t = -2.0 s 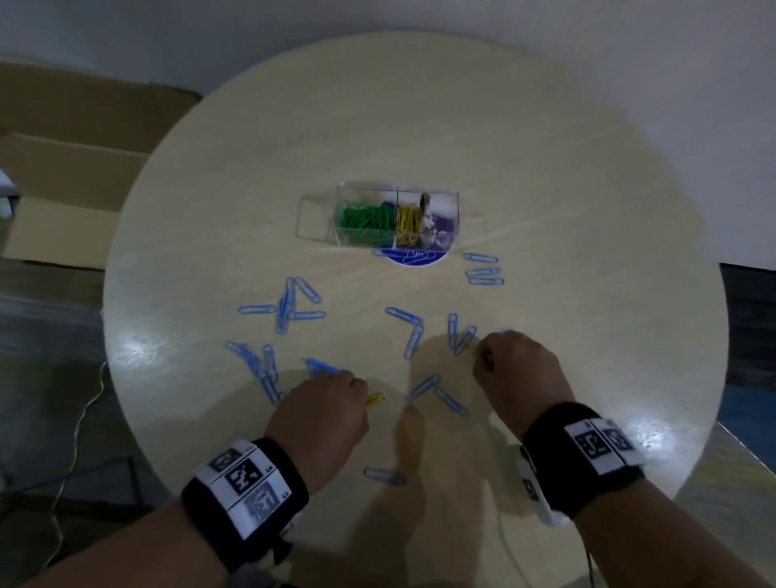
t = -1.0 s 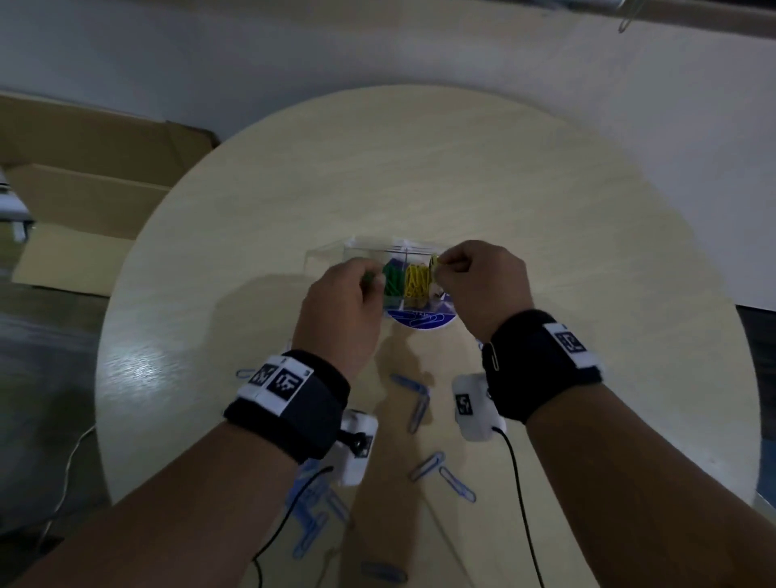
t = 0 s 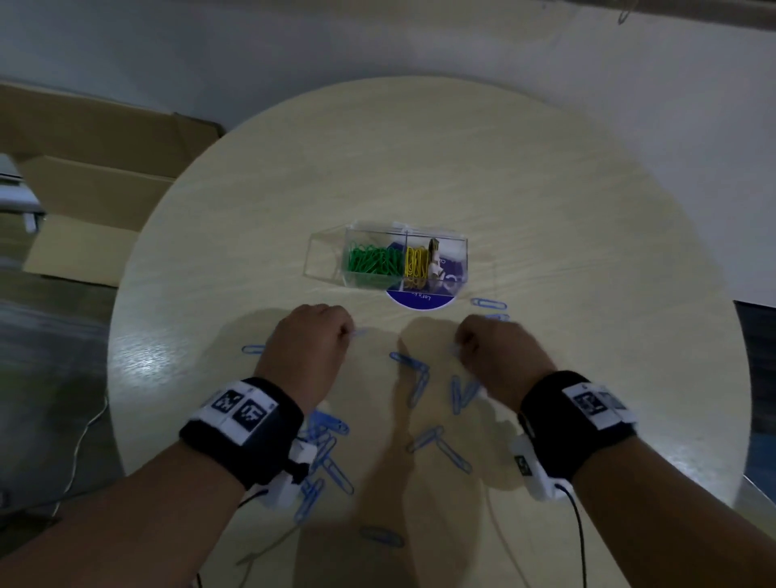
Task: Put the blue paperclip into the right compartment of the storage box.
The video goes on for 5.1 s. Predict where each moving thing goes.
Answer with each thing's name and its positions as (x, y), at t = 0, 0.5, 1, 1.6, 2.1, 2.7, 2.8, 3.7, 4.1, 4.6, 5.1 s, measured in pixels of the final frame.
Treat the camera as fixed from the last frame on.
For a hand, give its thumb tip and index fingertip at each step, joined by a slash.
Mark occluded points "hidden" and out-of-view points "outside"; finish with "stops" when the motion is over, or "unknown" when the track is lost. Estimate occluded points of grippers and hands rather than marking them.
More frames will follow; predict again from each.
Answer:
small bunch of blue paperclips: (355, 332) (345, 359) (352, 362) (440, 243) hidden hidden hidden hidden hidden hidden hidden
small bunch of blue paperclips: (492, 319) (471, 348) (468, 363) (503, 306) (457, 252) hidden hidden hidden hidden hidden hidden
small bunch of blue paperclips: hidden hidden hidden hidden hidden hidden hidden hidden hidden (335, 381) (348, 351)
small bunch of blue paperclips: hidden hidden hidden hidden hidden hidden hidden hidden (426, 384) (433, 370) (401, 354)
left hand: (345, 335)/(345, 336) (334, 355)/(343, 346) (333, 376)/(334, 363) (439, 255)/(433, 259) (398, 228)/(403, 240) (301, 364)/(309, 351) (323, 354)/(330, 337) (316, 547)/(299, 523) (314, 394)/(313, 382) (330, 396)/(327, 388) (349, 355)/(349, 346)
right hand: (466, 347)/(459, 348) (482, 360)/(476, 348) (481, 372)/(478, 368) (513, 325)/(514, 319) (462, 254)/(471, 254) (452, 349)/(445, 342) (440, 358)/(430, 347) (380, 574)/(383, 563) (430, 425)/(428, 410) (444, 394)/(442, 387) (412, 361)/(406, 351)

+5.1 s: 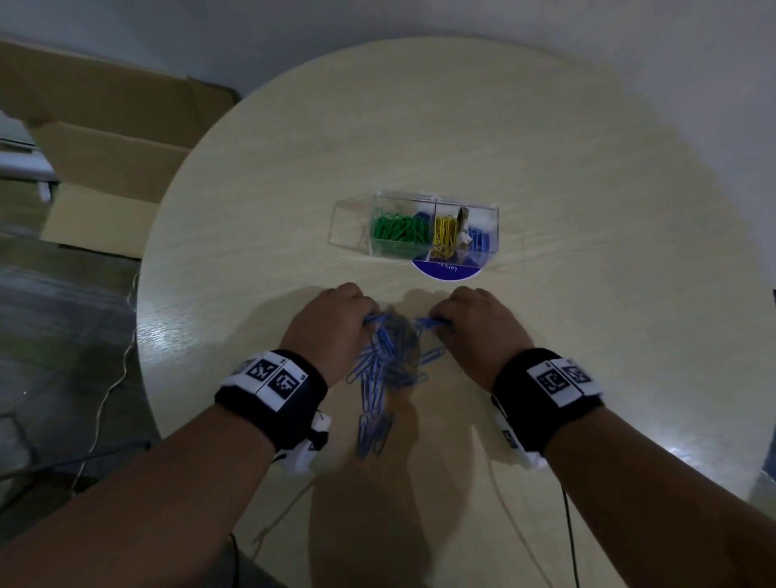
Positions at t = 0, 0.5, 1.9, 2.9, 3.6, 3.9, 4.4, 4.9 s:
small bunch of blue paperclips: (428, 324) (438, 325) (529, 241) hidden hidden hidden hidden hidden
small bunch of blue paperclips: hidden hidden hidden (354, 360) (380, 338) (467, 229) hidden hidden
blue paperclip: hidden hidden hidden (465, 358) (492, 348) (539, 279) (512, 224) hidden
left hand: (376, 323)/(375, 314) (386, 324)/(377, 308) (471, 191)/(477, 203) (353, 370)/(359, 351) (380, 350)/(376, 343) (467, 241)/(459, 231) (438, 229)/(446, 217) (368, 401)/(349, 366)
right hand: (439, 330)/(432, 320) (451, 334)/(445, 327) (531, 255)/(533, 255) (464, 378)/(465, 364) (501, 373)/(504, 362) (540, 306)/(550, 298) (513, 243)/(520, 234) (461, 331)/(457, 309)

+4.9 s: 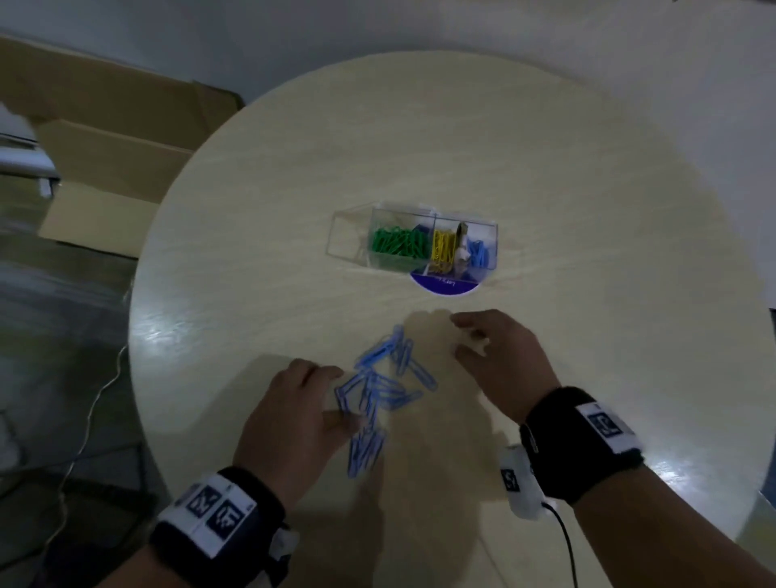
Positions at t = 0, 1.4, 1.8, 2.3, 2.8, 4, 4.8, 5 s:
small bunch of blue paperclips: (377, 353) (378, 343) (379, 351) (412, 311) hidden hidden hidden hidden
small bunch of blue paperclips: (405, 356) (425, 361) (417, 384) (486, 361) (535, 299) hidden hidden hidden
small bunch of blue paperclips: hidden hidden hidden hidden hidden (337, 404) (347, 391) (349, 388)
small bunch of blue paperclips: hidden hidden hidden hidden hidden (414, 373) (454, 391) (457, 400)
left hand: (360, 417)/(343, 380) (374, 351)/(376, 338) (353, 375)/(360, 367) (413, 323)/(391, 328) (472, 220)/(470, 239) (329, 428)/(327, 417) (336, 398)/(331, 400) (337, 396)/(332, 397)
right hand: (457, 348)/(454, 325) (440, 391)/(420, 352) (439, 392)/(435, 388) (484, 369)/(492, 375) (541, 307)/(542, 315) (422, 390)/(418, 375) (463, 401)/(463, 398) (460, 403)/(462, 403)

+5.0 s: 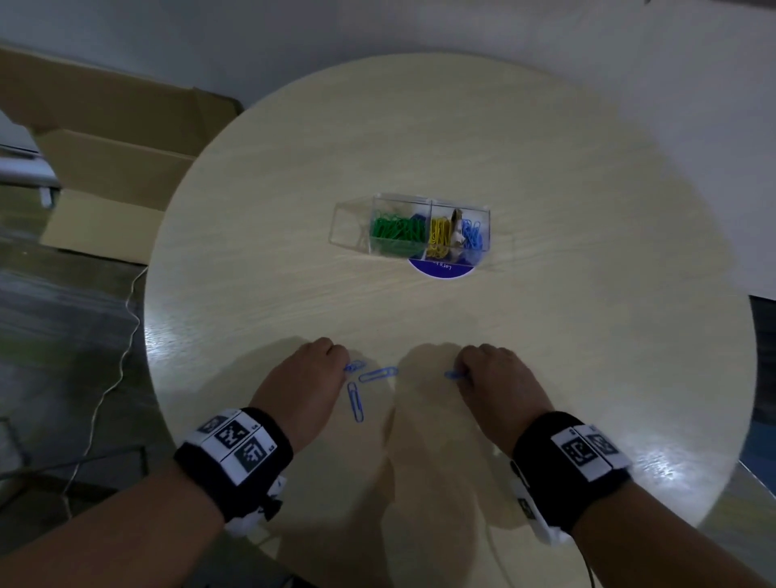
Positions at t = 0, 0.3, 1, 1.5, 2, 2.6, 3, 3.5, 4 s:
small bunch of blue paperclips: (354, 366) (412, 251) hidden hidden hidden hidden hidden hidden hidden
small bunch of blue paperclips: (456, 375) (496, 326) (491, 216) hidden hidden hidden hidden hidden hidden
left hand: (343, 374)/(338, 375) (407, 260)/(400, 269) (393, 259)/(400, 253) (362, 402)/(371, 382) (356, 399)/(355, 398) (481, 210)/(459, 230) (384, 176)/(366, 205) (393, 183)/(376, 211) (380, 190)/(392, 173)
right hand: (459, 377)/(461, 377) (495, 334)/(502, 334) (485, 220)/(497, 221) (492, 308)/(495, 302) (478, 368)/(476, 349) (503, 352)/(488, 337) (498, 202)/(494, 222) (477, 234)/(481, 216) (509, 175)/(482, 196)

